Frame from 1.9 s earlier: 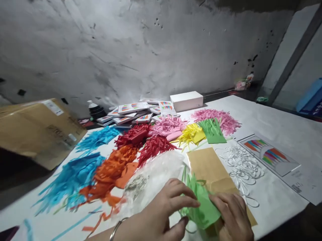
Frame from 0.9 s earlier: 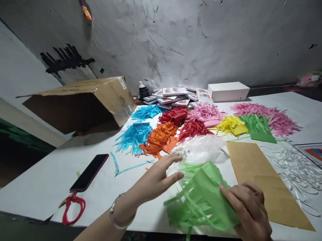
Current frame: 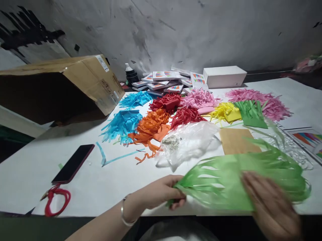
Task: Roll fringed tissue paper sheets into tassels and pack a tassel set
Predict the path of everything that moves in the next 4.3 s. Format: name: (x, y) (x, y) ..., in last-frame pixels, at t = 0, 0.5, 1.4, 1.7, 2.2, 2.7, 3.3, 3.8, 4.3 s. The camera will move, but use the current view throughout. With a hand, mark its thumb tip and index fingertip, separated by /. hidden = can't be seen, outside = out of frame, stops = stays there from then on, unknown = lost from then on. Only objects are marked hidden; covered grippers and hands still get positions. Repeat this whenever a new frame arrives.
green fringed tissue paper sheet: (239, 179) (181, 178) (187, 183) (187, 182) (186, 180) (185, 179) (182, 174) (183, 174) (184, 178)
left hand: (186, 201)/(188, 195) (181, 208)/(184, 193) (177, 203)/(183, 194) (180, 202)/(184, 192) (174, 192)/(183, 191) (176, 178)/(177, 182) (175, 170)/(175, 173) (177, 181)/(182, 183) (174, 174)/(173, 180)
right hand: (255, 196)/(240, 181) (190, 203)/(187, 185) (197, 199)/(191, 198) (195, 196)/(191, 197) (194, 188)/(191, 188) (194, 179)/(195, 187) (192, 180)/(187, 178) (190, 183)/(184, 183) (193, 174)/(196, 183)

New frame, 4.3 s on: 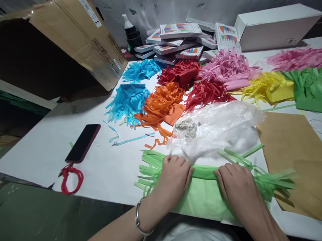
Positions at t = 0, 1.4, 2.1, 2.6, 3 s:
left hand: (191, 167)/(189, 172) (191, 172)/(189, 175) (196, 177)/(195, 183) (195, 176)/(195, 181) (202, 180)/(198, 184)
right hand: (217, 170)/(220, 181) (218, 176)/(216, 177) (223, 188)/(212, 186) (221, 182)/(215, 182) (213, 182)/(206, 184)

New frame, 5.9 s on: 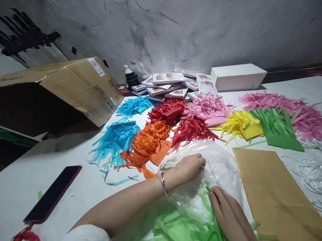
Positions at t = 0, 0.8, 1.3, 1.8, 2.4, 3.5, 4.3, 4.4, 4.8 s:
green fringed tissue paper sheet: (206, 204) (209, 214) (198, 239) outside outside (172, 234) (124, 183) stops
green fringed tissue paper sheet: (179, 226) (179, 226) (179, 226) (179, 226) (179, 226) (179, 226) (189, 228) (189, 228) (195, 225)
left hand: (201, 169)/(206, 171) (199, 201)/(197, 201) outside outside outside outside outside outside outside
right hand: (209, 192)/(212, 204) (218, 215)/(209, 211) outside outside outside outside outside outside (218, 229)/(216, 213)

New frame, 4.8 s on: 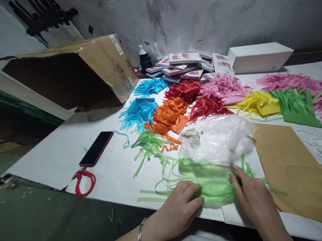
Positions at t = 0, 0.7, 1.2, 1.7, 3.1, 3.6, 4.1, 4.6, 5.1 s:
green fringed tissue paper sheet: (206, 182) (209, 178) (214, 186) (208, 183) (207, 180) (209, 181) (210, 180) (211, 177) (210, 177)
left hand: (198, 204)/(204, 203) (203, 202)/(209, 204) (201, 200)/(208, 204) (203, 202)/(209, 204) (195, 174)/(196, 171) (195, 177)/(203, 170) (194, 177)/(200, 180) (194, 173)/(200, 172) (200, 182)/(204, 177)
right hand: (232, 174)/(229, 166) (225, 210)/(213, 196) (252, 189)/(254, 183) (225, 199)/(213, 193) (219, 183)/(220, 185) (225, 185)/(220, 177) (224, 183)/(225, 186) (226, 173)/(222, 169) (216, 187)/(210, 190)

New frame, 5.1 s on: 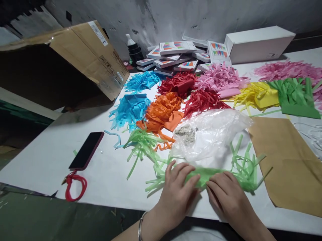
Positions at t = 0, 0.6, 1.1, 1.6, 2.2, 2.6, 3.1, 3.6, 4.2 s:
green fringed tissue paper sheet: (205, 176) (200, 180) (198, 180) (198, 183) (197, 182) (195, 181) (204, 183) stops
left hand: (194, 182)/(199, 177) (184, 177)/(186, 182) (190, 179)/(188, 177) (189, 184)/(189, 189) (188, 179)/(189, 183) (193, 182)/(191, 187) (190, 180)/(191, 186) (191, 181)/(191, 185) (189, 179)/(191, 183)
right hand: (211, 186)/(205, 189) (214, 177)/(216, 185) (209, 185)/(204, 187) (213, 186)/(208, 189) (211, 185)/(206, 188) (203, 185)/(199, 193) (220, 180)/(218, 185) (217, 182)/(216, 188) (216, 176)/(216, 184)

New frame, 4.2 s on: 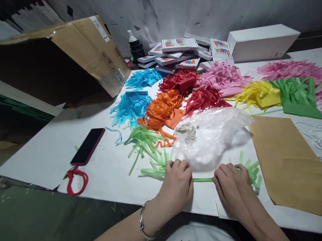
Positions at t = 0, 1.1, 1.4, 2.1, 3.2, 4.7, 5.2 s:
green fringed tissue paper sheet: (203, 179) (194, 213) (199, 213) (197, 188) (227, 165) (210, 195) (209, 195)
left hand: (189, 177)/(191, 180) (212, 203)/(205, 204) (205, 193)/(203, 189) unknown
right hand: (216, 174)/(216, 182) (216, 199)/(207, 195) (210, 203)/(202, 190) (199, 152)/(197, 161) (231, 146)/(231, 155) (219, 177)/(221, 190) (216, 182)/(217, 192)

